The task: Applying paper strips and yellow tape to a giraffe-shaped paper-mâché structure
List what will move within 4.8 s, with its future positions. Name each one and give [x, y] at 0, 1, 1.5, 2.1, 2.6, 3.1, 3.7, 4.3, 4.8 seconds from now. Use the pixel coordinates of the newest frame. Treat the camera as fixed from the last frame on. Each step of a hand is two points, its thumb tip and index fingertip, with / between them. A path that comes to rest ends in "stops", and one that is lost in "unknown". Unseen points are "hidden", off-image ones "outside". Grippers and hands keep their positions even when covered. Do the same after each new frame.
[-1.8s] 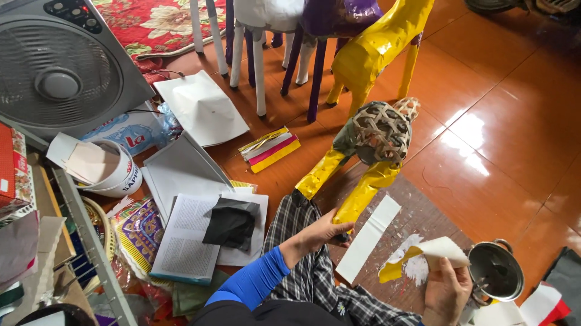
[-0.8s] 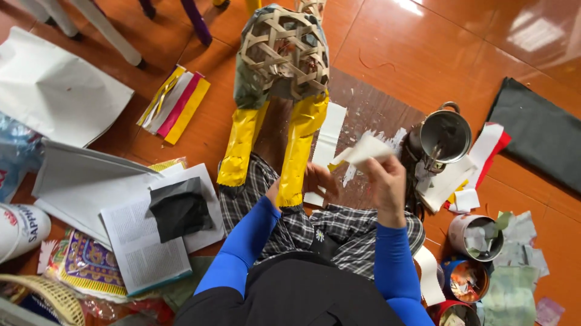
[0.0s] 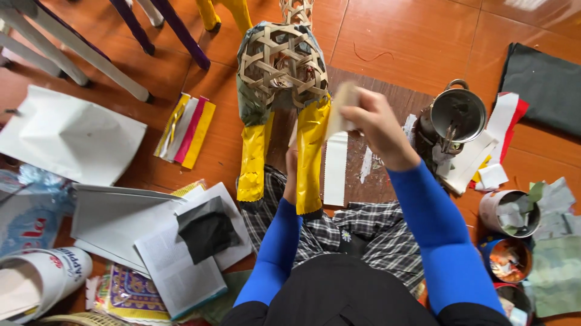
woven bamboo giraffe frame with yellow legs: [282, 89] [288, 78] [297, 79] [277, 79] [279, 76] [278, 73] [279, 74] [275, 68] [275, 64]
yellow paper strip with white back: [340, 110] [290, 99] [289, 110] [313, 87] [316, 94] [310, 95] [312, 100] [299, 87] [296, 81]
left hand: [298, 134]/[309, 133] [284, 108]/[292, 107] [292, 103]/[298, 112] [323, 117]/[322, 87] [323, 117]/[304, 70] [325, 122]/[301, 73] [323, 123]/[298, 76] [329, 132]/[292, 105] [318, 135]/[294, 102]
right hand: [339, 111]/[339, 107] [307, 114]/[299, 111] [302, 130]/[312, 111] [310, 113]/[319, 94] [330, 81]/[326, 89] [327, 78]/[309, 81] [340, 91]/[333, 74] [288, 88]/[318, 34] [295, 77]/[317, 31]

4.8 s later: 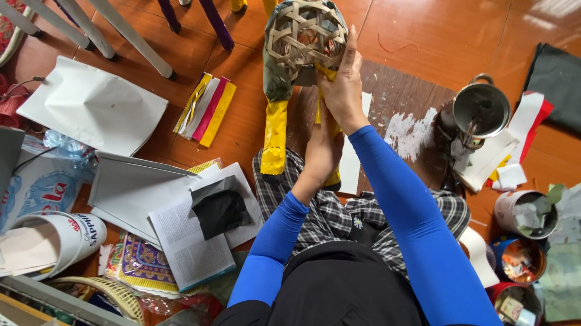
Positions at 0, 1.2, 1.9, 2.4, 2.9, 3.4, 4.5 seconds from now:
woven bamboo giraffe frame with yellow legs: [303, 59] [276, 69] stops
long yellow paper strip with white back: [352, 154] [347, 157] [341, 157] [339, 155] [342, 158] [341, 154] [334, 177]
wooden glue sticks: [472, 129] [472, 129] [481, 145] [465, 133] [461, 128] [355, 131] [353, 183]
left hand: [340, 133]/[320, 99] [332, 187]/[332, 197] [337, 186]/[332, 184] [337, 184]/[333, 183] [337, 186]/[332, 186] [333, 188]/[331, 188] [330, 192]/[333, 192]
right hand: [322, 73]/[353, 28] [339, 201]/[342, 200] [458, 156]/[471, 155] [449, 156]/[446, 151] [447, 154]/[444, 147] [364, 167]/[361, 147] [365, 221]/[364, 204]

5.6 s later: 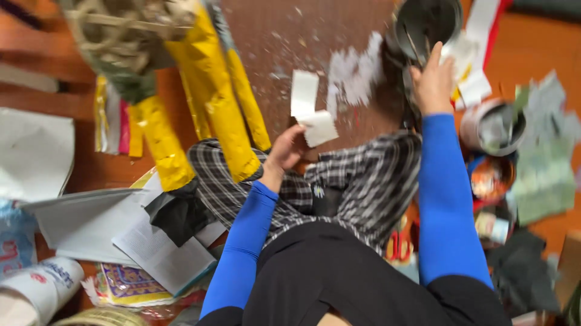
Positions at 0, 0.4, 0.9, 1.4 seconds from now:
long yellow paper strip with white back: [310, 109] [313, 91] [200, 193] [212, 128]
left hand: [302, 127]/[312, 122] [315, 103]/[313, 107] [95, 222]/[64, 191] [176, 154]/[180, 143]
right hand: [416, 66]/[435, 48] [329, 112]/[333, 115] [311, 193]/[303, 179] [228, 105]/[228, 108]

